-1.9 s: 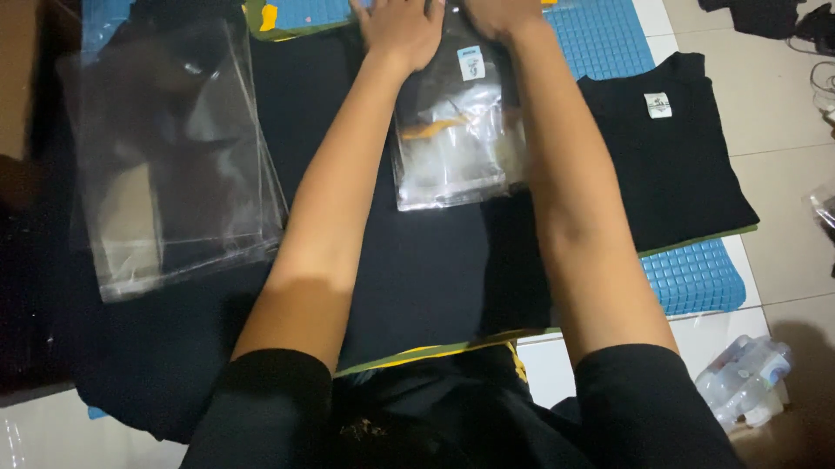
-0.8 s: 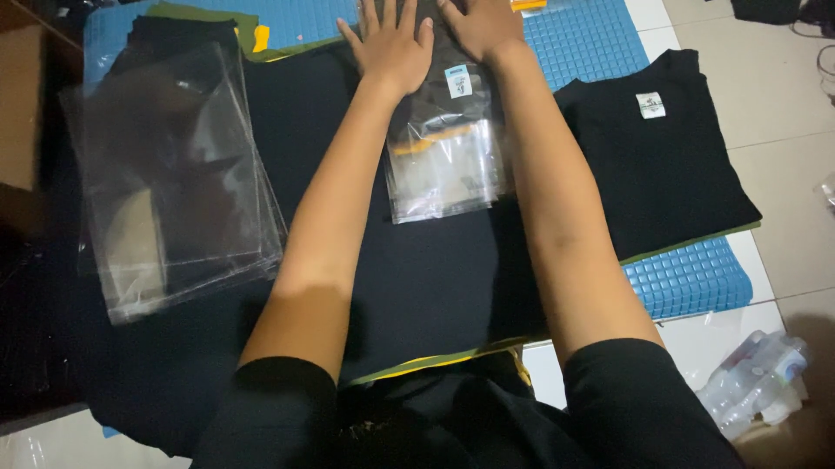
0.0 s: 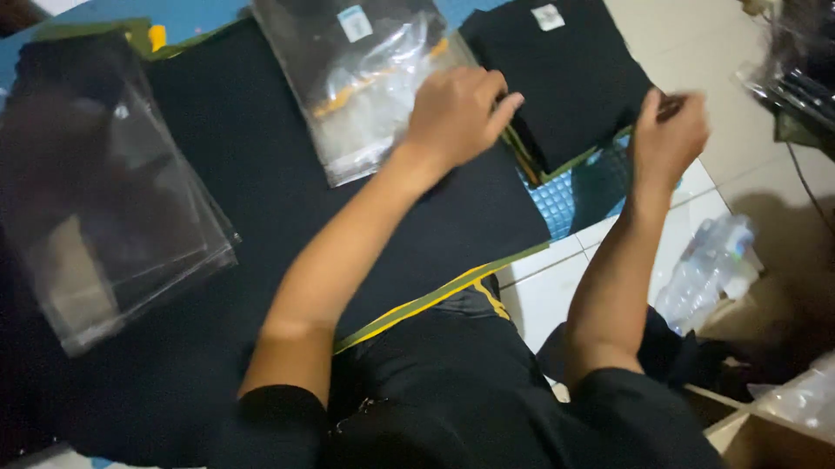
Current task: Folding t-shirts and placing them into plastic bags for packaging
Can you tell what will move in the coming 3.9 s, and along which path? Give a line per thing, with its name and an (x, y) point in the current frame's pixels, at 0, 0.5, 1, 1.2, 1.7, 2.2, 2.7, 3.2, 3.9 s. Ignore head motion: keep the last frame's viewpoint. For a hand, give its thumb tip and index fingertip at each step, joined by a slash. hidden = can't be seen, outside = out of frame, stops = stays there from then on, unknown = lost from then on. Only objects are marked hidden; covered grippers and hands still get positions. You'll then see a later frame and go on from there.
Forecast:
folded black t-shirt with white label: (564, 72) (569, 84) (581, 101) (624, 140) (637, 152) (422, 179) (265, 236) stops
left hand: (513, 94)/(493, 95) (537, 133)/(522, 136) (538, 139)/(526, 146) (542, 133)/(537, 126) (583, 108)/(568, 81) (363, 240)/(365, 229) (311, 322)/(326, 317) (181, 239)/(155, 239) (212, 271)/(196, 286)
right hand: (655, 90)/(669, 104) (605, 127)/(622, 139) (632, 132)/(633, 147) (687, 168)/(692, 174) (692, 179)/(694, 161) (485, 151)/(472, 108) (247, 170)/(199, 161) (258, 225)/(230, 201) (309, 222)/(288, 184)

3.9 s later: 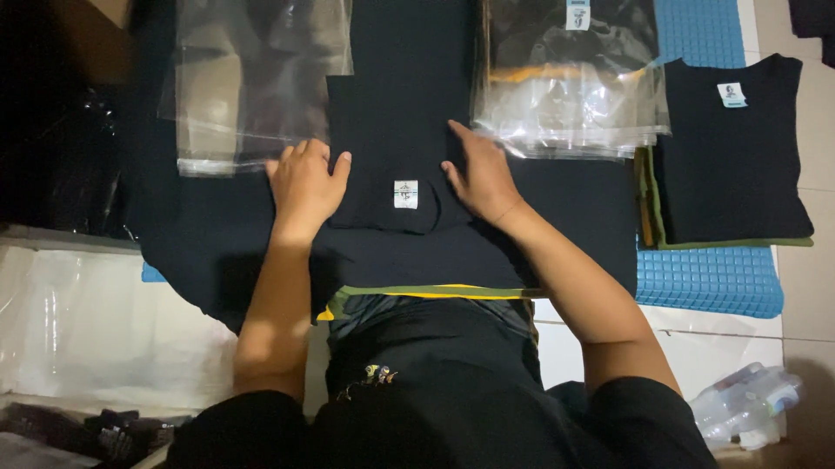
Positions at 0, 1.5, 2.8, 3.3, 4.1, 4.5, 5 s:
folded black t-shirt with white label: (399, 151) (379, 152) (425, 146) (424, 143) (441, 159) (421, 190) (386, 118)
clear plastic bag: (261, 65) (261, 65) (276, 74) (278, 68) (312, 54) (322, 59) (312, 50)
left hand: (348, 158)/(327, 163) (361, 170)/(395, 184) (313, 149)/(287, 120) (278, 110)/(277, 119) (338, 108)/(293, 74) (318, 94)/(311, 73) (339, 90)/(337, 75)
right hand: (448, 165)/(453, 122) (381, 234)/(411, 180) (454, 189)/(455, 163) (448, 188)/(445, 164) (478, 214)/(477, 182) (494, 252)/(470, 224) (444, 190)/(437, 154)

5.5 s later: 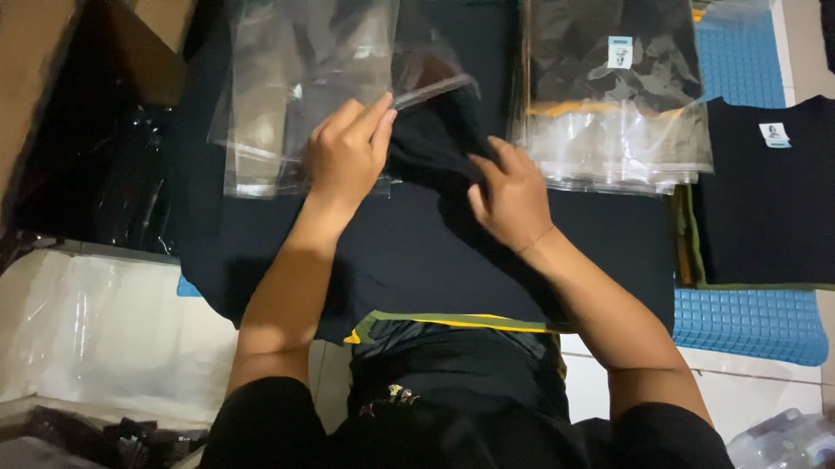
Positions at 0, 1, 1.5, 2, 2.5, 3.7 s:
folded black t-shirt with white label: (441, 130) (426, 132) (403, 136) (422, 136) (412, 157) (412, 156)
clear plastic bag: (372, 59) (393, 76) (381, 103) (417, 132) (406, 150) (415, 160)
left hand: (391, 113)/(390, 97) (306, 146)/(280, 77) (387, 150)/(404, 139) (207, 105)/(250, 45) (197, 89)/(239, 40) (358, 139)/(340, 101)
right hand: (475, 185)/(472, 159) (463, 147)/(453, 115) (453, 171)/(445, 127) (460, 173)/(461, 141) (440, 185)/(432, 158) (403, 208)/(414, 145)

